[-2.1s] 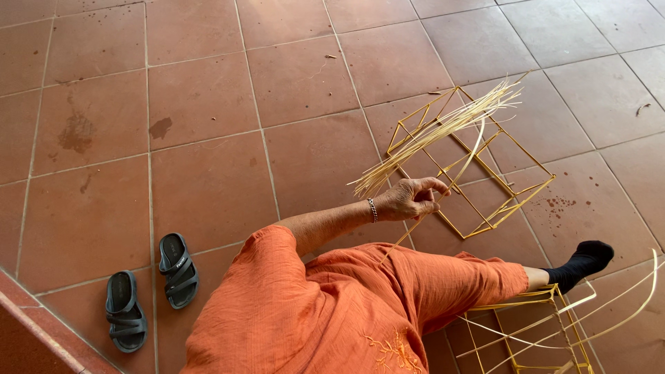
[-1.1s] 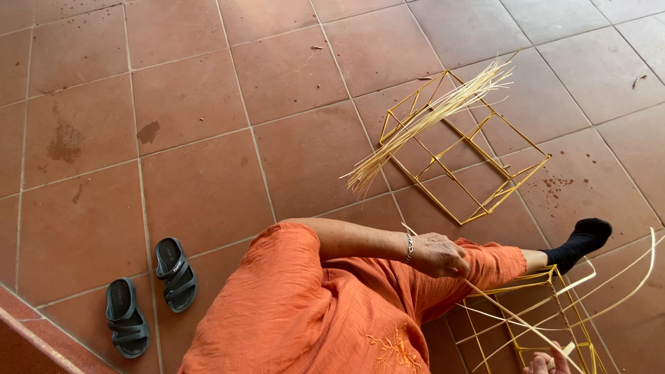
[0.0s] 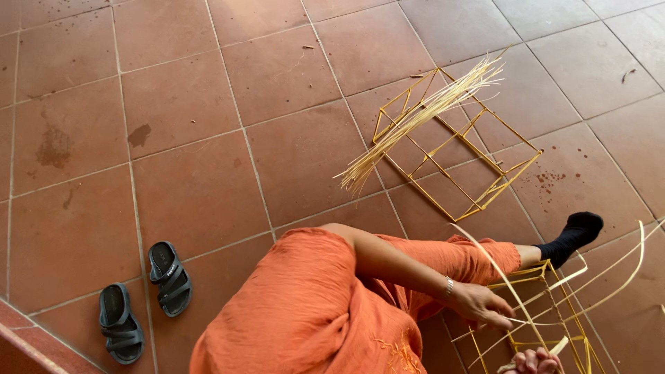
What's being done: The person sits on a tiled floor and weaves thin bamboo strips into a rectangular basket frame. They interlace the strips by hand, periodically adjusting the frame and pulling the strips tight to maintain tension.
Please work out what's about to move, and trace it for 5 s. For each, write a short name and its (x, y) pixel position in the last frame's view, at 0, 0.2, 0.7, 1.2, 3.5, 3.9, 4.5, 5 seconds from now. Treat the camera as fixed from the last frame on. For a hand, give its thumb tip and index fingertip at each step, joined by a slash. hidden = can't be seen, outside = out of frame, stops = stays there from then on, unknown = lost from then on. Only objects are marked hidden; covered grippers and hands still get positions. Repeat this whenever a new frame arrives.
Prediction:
yellow rectangular basket frame: (528, 319) (530, 317) (529, 323) (546, 349) outside stops
thin pale bamboo strip: (509, 286) (521, 267) (512, 244) (521, 258) (481, 357) (494, 356) (491, 347) (502, 353)
short tan dried fiber strip: (558, 346) (558, 344) (553, 346) (552, 344) (523, 372) (505, 365) (484, 356) (501, 351)
left hand: (516, 330)/(520, 323) (543, 325)/(544, 326) (536, 278)/(534, 279) (553, 310)/(559, 311) (521, 351)/(514, 349) (512, 352)/(519, 357) (502, 342)/(503, 348) (503, 347)/(515, 347)
right hand: (568, 346)/(558, 343) (564, 345)/(554, 344) (558, 349)/(544, 350) (533, 350)/(548, 352) outside unknown

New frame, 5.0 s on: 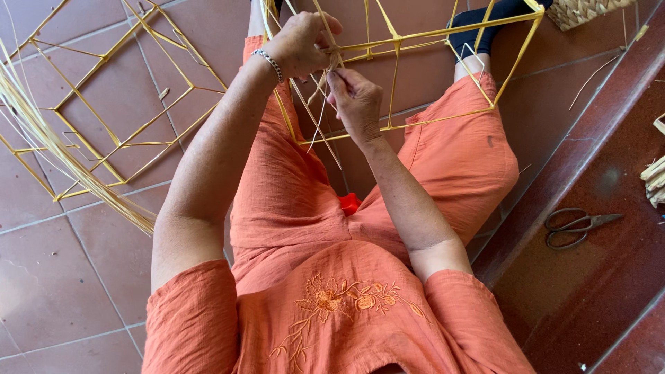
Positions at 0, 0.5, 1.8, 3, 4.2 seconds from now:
short tan dried fiber strip: (334, 61) (348, 62) (365, 13) (366, 49) hidden
left hand: (333, 53)/(335, 35) (334, 52)/(344, 18) (344, 57)/(345, 35) (352, 48)/(360, 45) (319, 64)/(314, 69)
right hand: (329, 73)/(328, 71) (346, 70)/(348, 63) (362, 14)/(370, 18) (378, 27)/(387, 31) (368, 54)/(377, 54)

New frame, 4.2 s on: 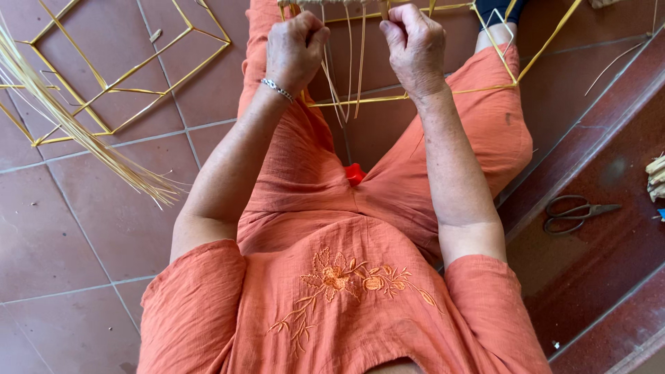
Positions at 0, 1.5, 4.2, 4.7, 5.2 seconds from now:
yellow rectangular basket frame: (405, 42) outside (426, 26) (439, 1) outside
thin pale bamboo strip: hidden hidden (385, 31) outside outside
short tan dried fiber strip: hidden outside (401, 12) outside outside
left hand: (327, 25)/(321, 30) (88, 108)/(90, 109) outside outside outside
right hand: (383, 19)/(392, 20) outside (403, 22)/(404, 13) outside outside

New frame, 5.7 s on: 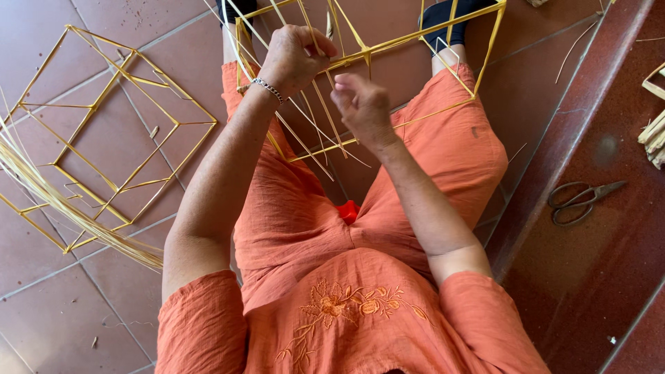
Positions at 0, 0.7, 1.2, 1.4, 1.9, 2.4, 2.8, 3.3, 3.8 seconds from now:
thin pale bamboo strip: (325, 68) (319, 63) (317, 59) (320, 61) (313, 60) hidden hidden hidden hidden
short tan dried fiber strip: (335, 64) (327, 78) (326, 72) (322, 71) (317, 68) (336, 46) (338, 47) (338, 65) hidden
left hand: (330, 59)/(333, 52) (321, 61)/(323, 53) (318, 72)/(320, 48) (318, 68)/(322, 46) (313, 75)/(318, 46) (333, 62)/(327, 43) (320, 63)/(324, 56) (323, 60)/(330, 66) (325, 64)/(315, 46)
right hand: (336, 84)/(338, 75) (328, 87)/(335, 82) (332, 75)/(333, 76) (339, 74)/(333, 63) (321, 79)/(327, 72) (337, 44)/(343, 49) (345, 47)/(346, 40) (336, 71)/(338, 54) (336, 59)/(338, 62)

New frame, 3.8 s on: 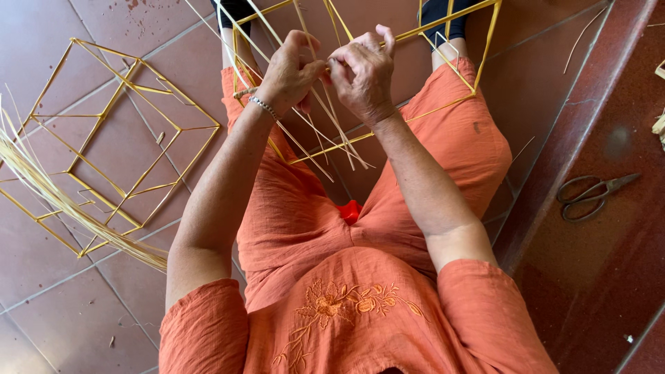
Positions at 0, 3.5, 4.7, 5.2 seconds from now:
yellow rectangular basket frame: (366, 68) (299, 69) stops
left hand: (321, 64)/(312, 46) (219, 77)/(214, 76) stops
right hand: (333, 58)/(334, 61) (657, 132)/(644, 141) unknown

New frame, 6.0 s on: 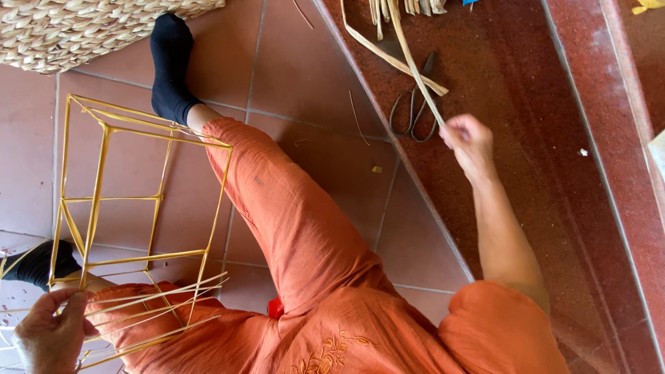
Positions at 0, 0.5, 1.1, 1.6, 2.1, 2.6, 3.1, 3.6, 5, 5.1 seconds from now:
yellow rectangular basket frame: (140, 213) (131, 206) (162, 202) (159, 162) (148, 161) (148, 159) (134, 136) (128, 128) (136, 125) (134, 127)
pair of thin bamboo strips: hidden hidden hidden hidden hidden hidden hidden hidden (175, 368) outside
long tan dried fiber strip: (414, 68) (474, 125) outside (218, 195) (142, 173) (132, 155) (112, 97) (214, 123) stops
left hand: (85, 291)/(85, 292) (78, 277)/(80, 278) (108, 235)/(105, 239) (122, 201)/(128, 192) (128, 185)/(138, 190) (80, 307)/(77, 302) outside outside outside/(164, 373) outside
right hand: (443, 125)/(446, 126) (519, 184)/(521, 186) (446, 21)/(447, 10) (230, 192)/(225, 191) (133, 181)/(138, 181) (135, 165)/(145, 169) (118, 114)/(133, 111) (109, 94)/(121, 93) (104, 89)/(117, 90) (103, 91)/(115, 93)

